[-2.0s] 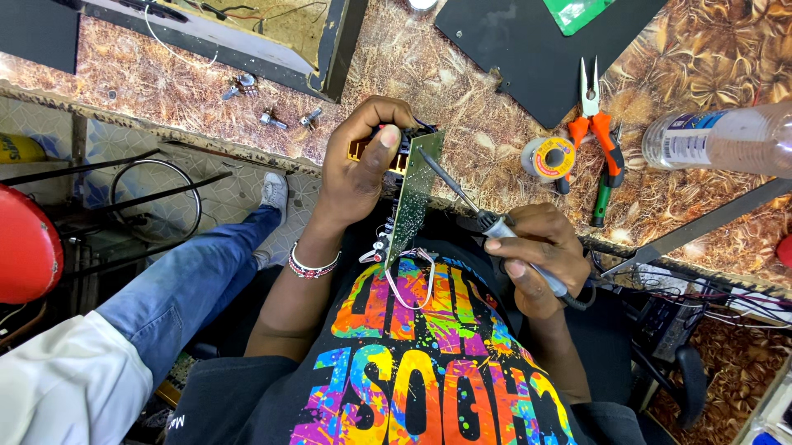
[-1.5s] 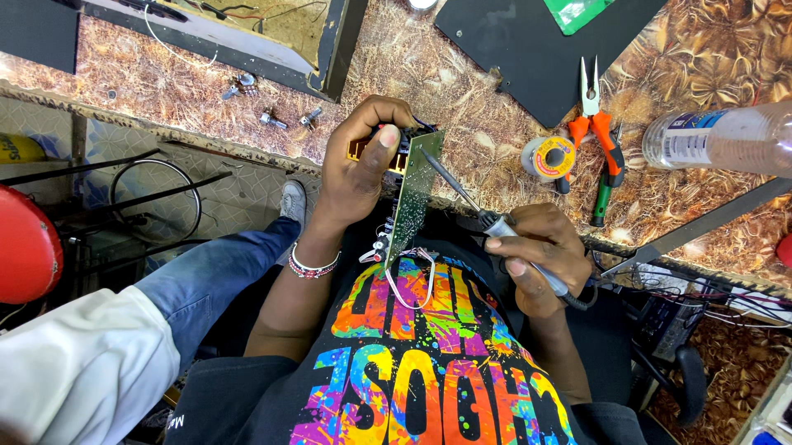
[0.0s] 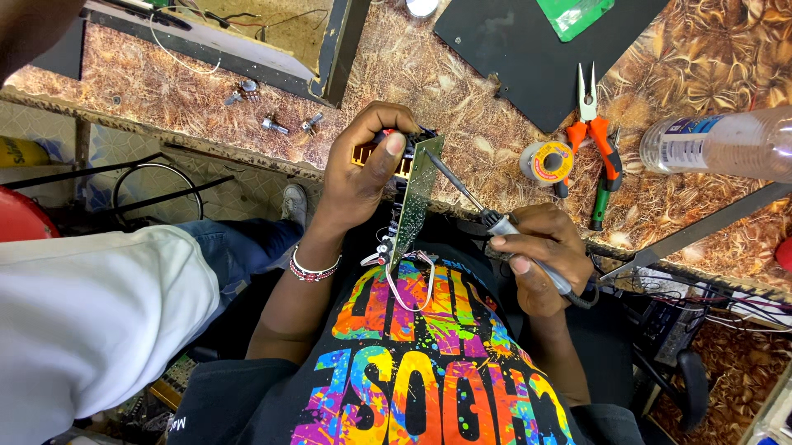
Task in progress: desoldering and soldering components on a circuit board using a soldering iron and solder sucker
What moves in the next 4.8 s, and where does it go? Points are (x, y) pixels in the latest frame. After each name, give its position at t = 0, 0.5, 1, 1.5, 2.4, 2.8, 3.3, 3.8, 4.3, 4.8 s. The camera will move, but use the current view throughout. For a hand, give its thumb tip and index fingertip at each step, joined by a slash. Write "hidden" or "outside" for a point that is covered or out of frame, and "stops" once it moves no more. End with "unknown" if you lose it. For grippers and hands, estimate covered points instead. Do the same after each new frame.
green circuit board: (415, 199) (415, 199) (414, 199) (414, 200) (412, 199) (411, 199) (400, 198) (392, 213) (390, 218) (400, 210)
soldering iron with grey handle: (501, 227) (502, 228) (501, 228) (500, 227) (496, 236) (495, 236) (521, 215) (525, 203) (525, 200) (525, 207)
left hand: (397, 141)/(413, 132) (402, 144)/(412, 131) (398, 142)/(411, 130) (396, 138)/(410, 126) (395, 136)/(410, 128) (393, 136)/(406, 127) (364, 138)/(392, 126) (362, 157)/(376, 147) (361, 158)/(374, 154) (380, 157)/(389, 146)
right hand: (517, 265)/(498, 245) (518, 263)/(497, 243) (517, 265)/(499, 244) (516, 265)/(496, 243) (512, 276)/(489, 258) (510, 274)/(487, 255) (536, 256)/(519, 236) (540, 245)/(526, 220) (541, 240)/(528, 215) (545, 248)/(532, 218)

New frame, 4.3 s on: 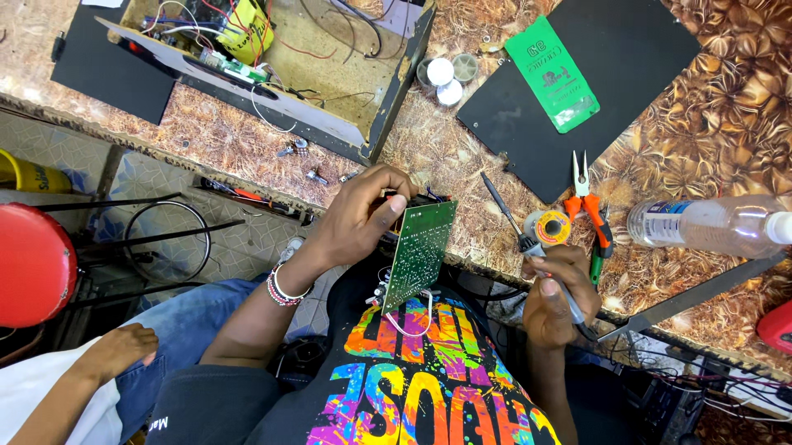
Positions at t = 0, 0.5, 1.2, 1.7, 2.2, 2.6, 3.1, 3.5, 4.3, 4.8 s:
green circuit board: (418, 253) (427, 248) (425, 243) stops
soldering iron with grey handle: (532, 251) (531, 257) (516, 265) (493, 265) (491, 263) (494, 262) (496, 265) (499, 265) (486, 272) (485, 270)
left hand: (401, 201)/(408, 200) (415, 202)/(421, 195) (397, 191)/(412, 190) (392, 185)/(409, 184) (393, 187)/(410, 186) stops
right hand: (546, 287)/(534, 265) (549, 295)/(538, 267) (535, 293)/(527, 269) (504, 281)/(507, 268) (503, 281)/(505, 268) (508, 281)/(510, 268) (510, 283)/(511, 269) (513, 280)/(513, 264) (488, 291)/(485, 283) (489, 291)/(484, 282)

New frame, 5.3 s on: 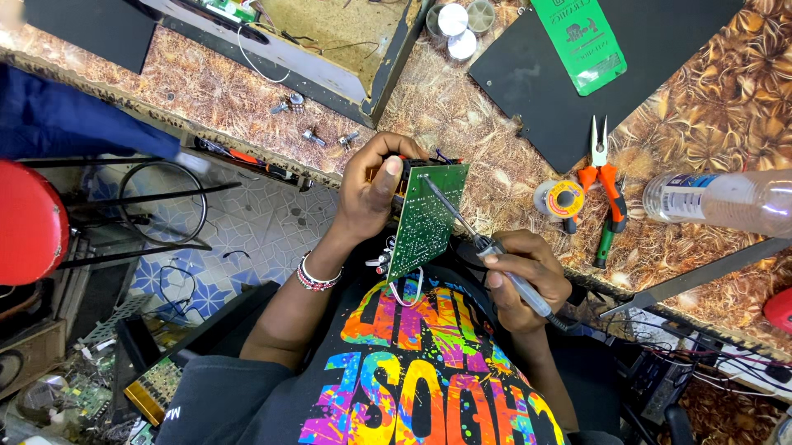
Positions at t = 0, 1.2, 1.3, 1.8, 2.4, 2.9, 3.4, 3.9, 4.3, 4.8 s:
soldering iron with grey handle: (490, 251) (488, 250) (487, 250) (488, 250) (487, 250) (484, 251) (485, 252) (490, 248) (498, 223) (498, 227)
right hand: (493, 273)/(488, 264) (491, 273)/(485, 264) (490, 274)/(483, 264) (493, 272)/(487, 264) (492, 274)/(484, 265) (491, 274)/(484, 264) (493, 277)/(487, 265) (508, 266)/(497, 247) (535, 230)/(505, 212) (531, 234)/(507, 218)

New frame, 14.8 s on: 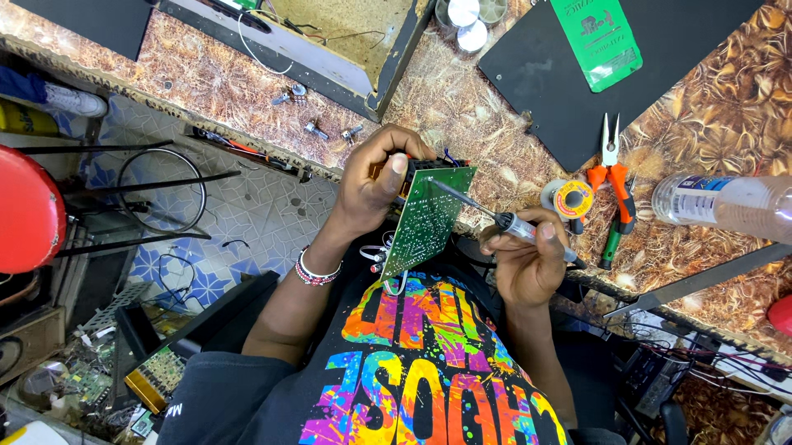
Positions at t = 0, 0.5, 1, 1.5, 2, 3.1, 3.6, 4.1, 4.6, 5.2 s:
soldering iron with grey handle: (512, 225) (517, 224) (516, 224) (516, 221) (517, 220) (523, 227) (516, 227) (514, 235) (516, 246) (512, 233)
right hand: (546, 229)/(524, 216) (550, 230)/(528, 217) (550, 228)/(527, 216) (550, 226)/(528, 215) (550, 224)/(527, 212) (557, 233)/(532, 219) (549, 231)/(527, 219) (545, 246)/(528, 231) (548, 262)/(529, 244) (546, 242)/(527, 225)

